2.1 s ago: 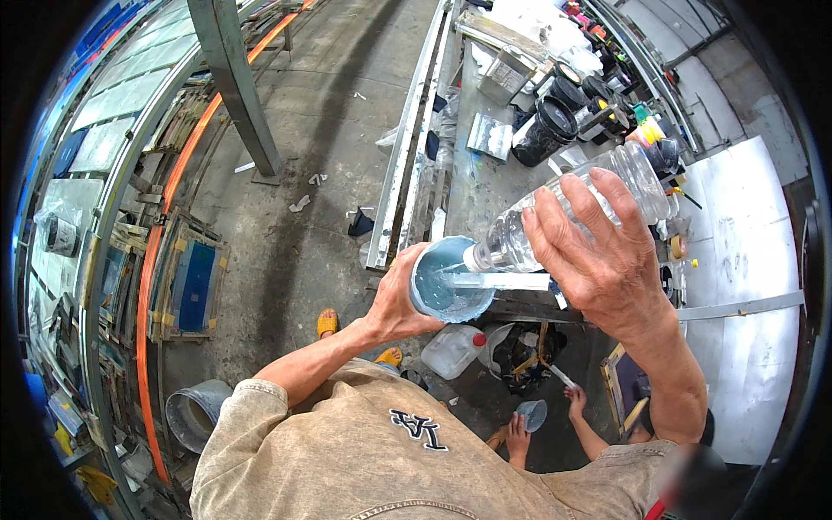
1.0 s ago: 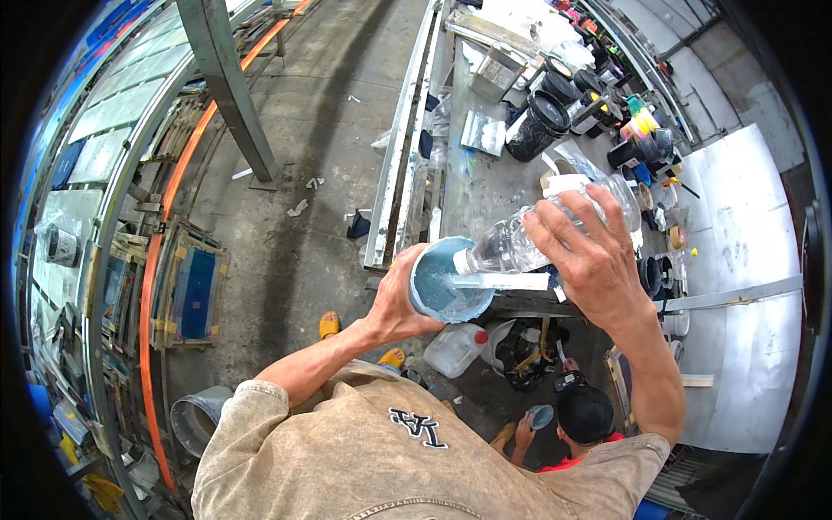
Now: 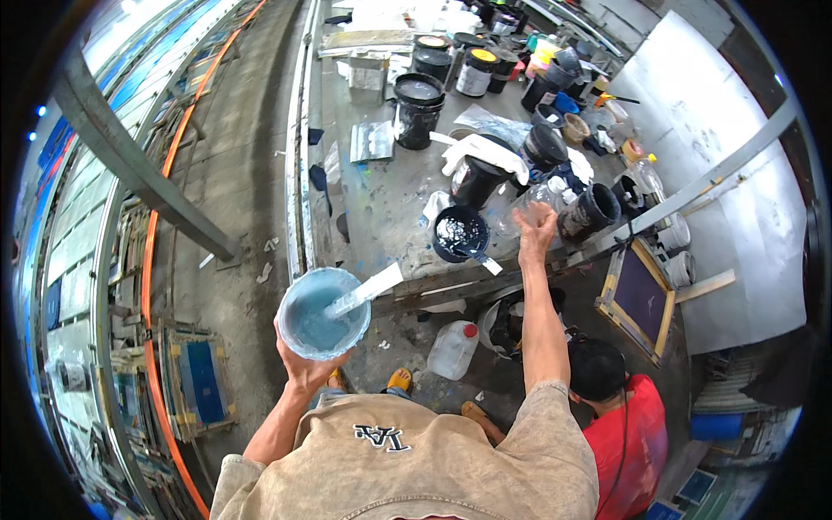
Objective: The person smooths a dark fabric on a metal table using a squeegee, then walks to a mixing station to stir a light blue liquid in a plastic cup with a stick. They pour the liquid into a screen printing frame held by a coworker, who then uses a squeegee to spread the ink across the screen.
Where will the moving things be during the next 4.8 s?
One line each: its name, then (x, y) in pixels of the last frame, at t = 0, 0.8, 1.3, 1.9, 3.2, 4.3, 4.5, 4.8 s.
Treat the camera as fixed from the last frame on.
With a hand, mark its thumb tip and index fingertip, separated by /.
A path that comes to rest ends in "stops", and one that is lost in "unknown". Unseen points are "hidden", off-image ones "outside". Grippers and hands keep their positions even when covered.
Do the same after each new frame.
plastic cup of light blue ink: (324, 313) (316, 325) (264, 331) (256, 334) (258, 332) (261, 331) stops
clear plastic bottle: (539, 204) (504, 213) stops
white stirring stick: (365, 291) (341, 306) (241, 303) (235, 328) (265, 334) (250, 309) (271, 334) (244, 302)
left hand: (355, 342)/(303, 295) (342, 351)/(284, 305) (290, 361)/(235, 315) (284, 357)/(225, 319) (285, 355)/(226, 321) (288, 355)/(229, 317) stops
right hand: (516, 212)/(540, 203) (353, 297)/(364, 289) (268, 309)/(247, 301) (247, 330)/(243, 325) (270, 328)/(276, 329) (262, 307)/(262, 303) (277, 323)/(283, 331) (260, 303)/(258, 297)

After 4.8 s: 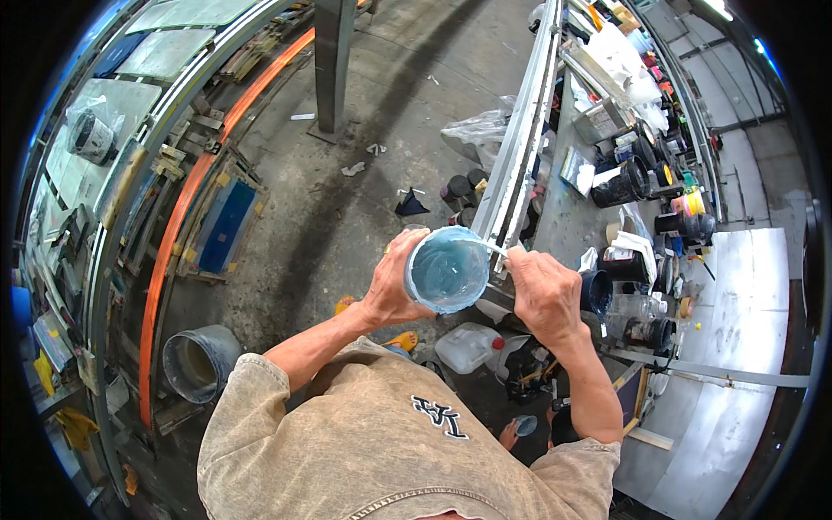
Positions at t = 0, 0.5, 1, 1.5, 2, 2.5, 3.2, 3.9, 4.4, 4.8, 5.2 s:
white stirring stick: (487, 246) (488, 247) (483, 260) (482, 281) (485, 288) (494, 291) (496, 268) (495, 259) (512, 256) (453, 294) (494, 247)
right hand: (513, 264)/(513, 256) (511, 263)/(511, 258) (508, 271)/(505, 269) (506, 283)/(498, 286) (509, 288)/(503, 289) (514, 293)/(511, 292) (518, 276)/(514, 276) (517, 280)/(520, 271) (536, 251)/(532, 251) (493, 311)/(485, 302) (525, 265)/(519, 252)

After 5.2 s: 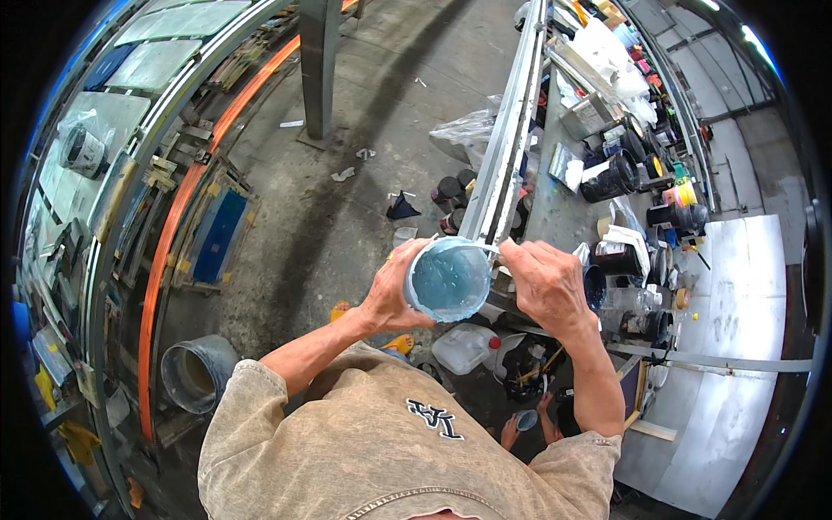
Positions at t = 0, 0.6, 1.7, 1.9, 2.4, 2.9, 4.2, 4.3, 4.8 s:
plastic cup of light blue ink: (447, 279) (437, 270) (436, 263) (445, 264) (449, 274) (445, 267) (452, 273) (456, 271) (449, 265)
white stirring stick: (481, 247) (481, 275) (477, 287) (479, 248) (491, 250) (487, 255) (479, 293) (490, 257) (492, 265)
left hand: (440, 315)/(431, 245) (436, 305)/(419, 240) (435, 298)/(416, 229) (441, 300)/(424, 231) (441, 306)/(426, 237) (443, 301)/(424, 234) (447, 302)/(433, 237) (450, 302)/(436, 235) (446, 298)/(429, 231)
right hand: (514, 264)/(507, 250) (507, 280)/(506, 279) (499, 291)/(499, 284) (498, 266)/(498, 260) (507, 267)/(505, 265) (509, 268)/(511, 270) (505, 290)/(504, 291) (508, 272)/(509, 269) (516, 279)/(518, 273)

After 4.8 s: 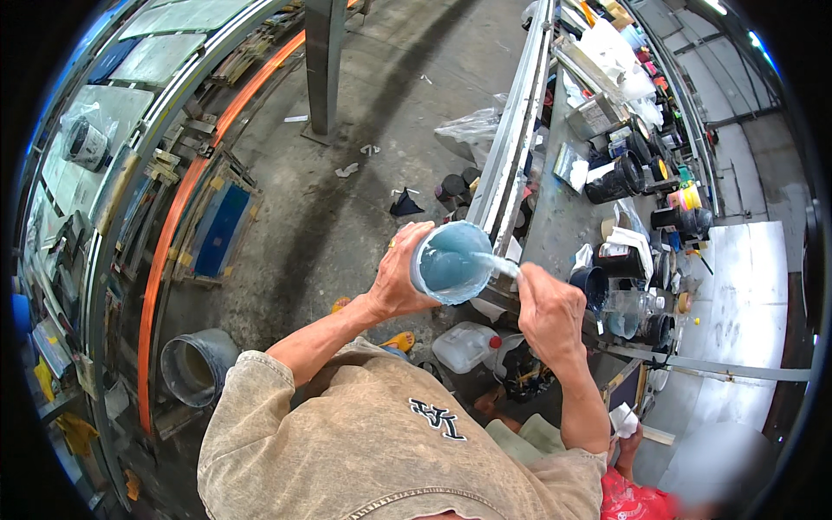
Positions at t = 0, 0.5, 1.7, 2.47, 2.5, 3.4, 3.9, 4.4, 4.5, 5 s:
plastic cup of light blue ink: (451, 263) (450, 266) (456, 277) (449, 276) (449, 277) (455, 272) (461, 270) (462, 275) (462, 277) (464, 292)
white stirring stick: (495, 264) (487, 288) (493, 248) (479, 309) (476, 310) (507, 279) (553, 287) (542, 291) (539, 293) (500, 301)
left hand: (447, 296)/(432, 227) (446, 300)/(431, 233) (448, 312)/(441, 240) (446, 309)/(432, 240) (447, 310)/(434, 241) (449, 307)/(438, 237) (454, 307)/(444, 235) (457, 311)/(446, 238) (456, 313)/(446, 241) (462, 327)/(452, 260)
right hand: (519, 278)/(521, 273) (511, 293)/(509, 291) (526, 273)/(517, 260) (504, 309)/(506, 307) (501, 306)/(501, 302) (543, 292)/(536, 296) (595, 318)/(592, 314) (581, 320)/(579, 316) (573, 322)/(572, 316) (558, 320)/(563, 304)

